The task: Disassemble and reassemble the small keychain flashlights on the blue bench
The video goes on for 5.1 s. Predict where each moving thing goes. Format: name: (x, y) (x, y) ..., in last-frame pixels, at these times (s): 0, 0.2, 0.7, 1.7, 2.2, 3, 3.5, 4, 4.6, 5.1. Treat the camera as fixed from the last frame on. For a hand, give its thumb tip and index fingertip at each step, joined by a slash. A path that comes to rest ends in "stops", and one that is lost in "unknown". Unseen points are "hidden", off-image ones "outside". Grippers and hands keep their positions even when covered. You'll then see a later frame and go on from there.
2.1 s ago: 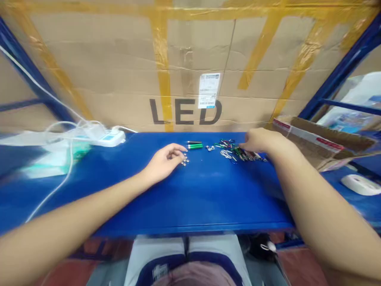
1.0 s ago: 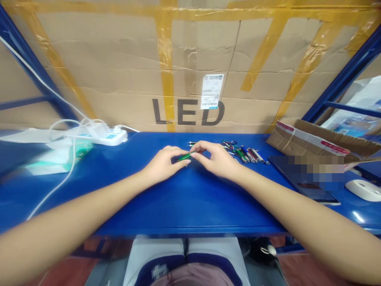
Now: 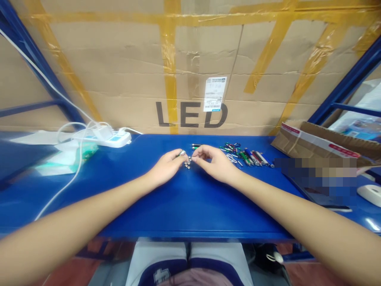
green keychain flashlight: (179, 155) (186, 158) (184, 160) (175, 158) (176, 162) (178, 162) (184, 168) (178, 161) stops
left hand: (188, 155)/(186, 161) (194, 161)/(192, 166) (188, 164)/(186, 169) (181, 149)/(176, 162) (183, 153)/(182, 163) (182, 151)/(187, 161) (190, 155)/(194, 169) (183, 150)/(182, 163) (185, 151)/(185, 167) (185, 152)/(185, 166)
right hand: (193, 158)/(193, 158) (193, 153)/(195, 153) (196, 157)/(195, 159) (193, 169)/(191, 168) (193, 170)/(192, 168) (194, 162)/(194, 163) (191, 159)/(192, 162) (194, 162)/(189, 160) (195, 169)/(193, 168) (198, 169)/(197, 170)

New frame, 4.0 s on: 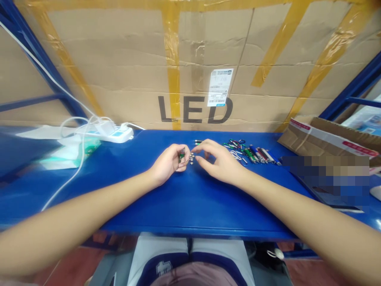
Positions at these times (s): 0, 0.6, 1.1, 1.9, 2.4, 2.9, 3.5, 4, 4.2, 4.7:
green keychain flashlight: (181, 156) (182, 159) (182, 159) (183, 159) (185, 160) (188, 166) (177, 153) (179, 155) (179, 155) (182, 159)
silver button battery: hidden hidden (199, 165) (199, 164) (195, 153) hidden hidden hidden hidden hidden
left hand: (186, 146)/(185, 160) (188, 147)/(188, 163) (188, 147)/(188, 163) (189, 148)/(188, 163) (191, 147)/(189, 167) (196, 151)/(193, 170) (182, 142)/(182, 154) (184, 145)/(184, 157) (185, 146)/(183, 157) (189, 146)/(188, 162)
right hand: (197, 158)/(192, 156) (198, 165)/(195, 164) (201, 166)/(200, 166) (202, 164)/(202, 167) (198, 151)/(197, 157) (195, 156)/(194, 160) (199, 161)/(191, 158) (200, 161)/(195, 159) (200, 160)/(195, 158) (198, 152)/(200, 153)

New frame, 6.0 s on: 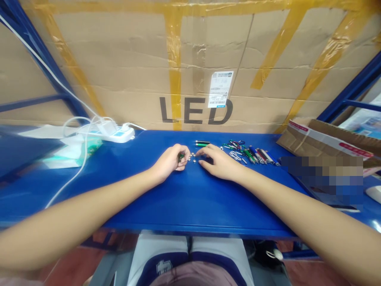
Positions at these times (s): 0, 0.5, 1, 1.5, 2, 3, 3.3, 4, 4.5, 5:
green keychain flashlight: (181, 156) (182, 159) (183, 161) (183, 161) (185, 162) stops
left hand: (186, 150)/(185, 159) (187, 150)/(184, 162) (186, 155)/(183, 164) (187, 154)/(183, 163) (193, 154)/(192, 157) (196, 158)/(198, 161) (194, 159)/(197, 167) (195, 158)/(200, 169) (194, 157)/(197, 170) (193, 157)/(196, 171)
right hand: (200, 161)/(195, 156) (198, 163)/(195, 162) (198, 163)/(196, 163) (199, 161)/(196, 158) (195, 157)/(195, 152) (196, 158)/(195, 157) (194, 160)/(195, 160) (196, 153)/(198, 156) (200, 157)/(201, 159) (204, 160)/(202, 162)

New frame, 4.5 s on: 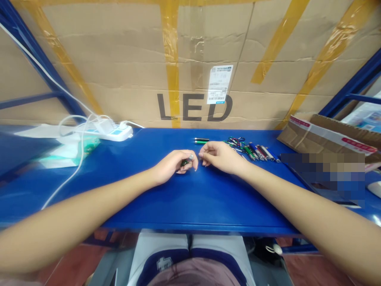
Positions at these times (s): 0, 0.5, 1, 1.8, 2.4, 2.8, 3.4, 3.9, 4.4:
left hand: (192, 154)/(196, 168) (192, 155)/(195, 169) (194, 150)/(195, 165) (192, 151)/(194, 165) (190, 150)/(190, 163) (185, 151)/(182, 164) (183, 151)/(178, 161) (191, 152)/(188, 164) (197, 156)/(193, 165)
right hand: (199, 155)/(200, 157) (203, 158)/(202, 160) (196, 153)/(194, 155) (206, 154)/(203, 149) (215, 161)/(210, 161) (231, 155)/(223, 151) (225, 165)/(223, 164) (194, 156)/(196, 154) (189, 160)/(190, 154)

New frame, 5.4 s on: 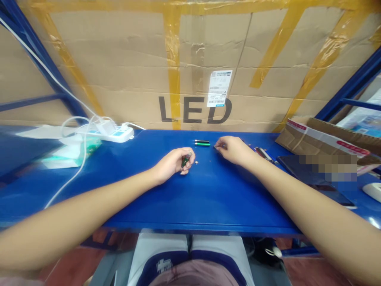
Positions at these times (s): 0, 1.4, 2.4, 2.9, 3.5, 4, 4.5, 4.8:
green keychain flashlight: (185, 160) (179, 149) hidden hidden (187, 167) (189, 169) (186, 176) hidden
small silver end cap: (215, 146) (209, 137) (198, 149) (198, 149) (198, 161) (198, 166) (196, 174) (197, 166)
left hand: (193, 152)/(191, 162) (184, 133)/(188, 146) (198, 148)/(197, 155) (199, 149)/(197, 158) (200, 158)/(198, 167) (197, 165)/(201, 172) (200, 174)/(196, 184) (202, 166)/(198, 175)
right hand: (219, 149)/(216, 149) (209, 139)/(210, 136) (198, 149)/(200, 149) (198, 150)/(198, 150) (201, 163)/(201, 168) (203, 166)/(203, 171) (201, 175)/(203, 183) (199, 168)/(203, 176)

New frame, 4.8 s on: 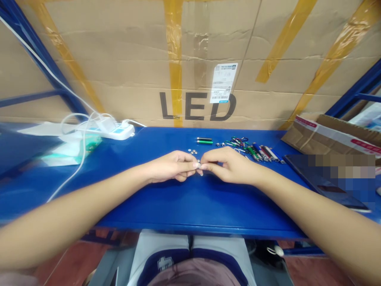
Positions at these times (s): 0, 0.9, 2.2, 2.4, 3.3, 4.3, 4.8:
green keychain flashlight: hidden hidden (191, 156) (194, 156) hidden (269, 151) (269, 151)
green keychain flashlight: (205, 142) (205, 142) (205, 142) (205, 142) (205, 142) (196, 154) (190, 148)
left hand: (205, 165)/(201, 175) (205, 158)/(201, 165) (201, 158)/(197, 150) (203, 158)/(197, 149) (196, 151)/(196, 150) (200, 157)/(200, 148) (197, 152)/(195, 151)
right hand: (201, 167)/(206, 176) (199, 152)/(208, 164) (199, 163)/(200, 162) (199, 164)/(201, 164) (256, 142)/(260, 141) (201, 153)/(202, 154) (200, 162)/(199, 161)

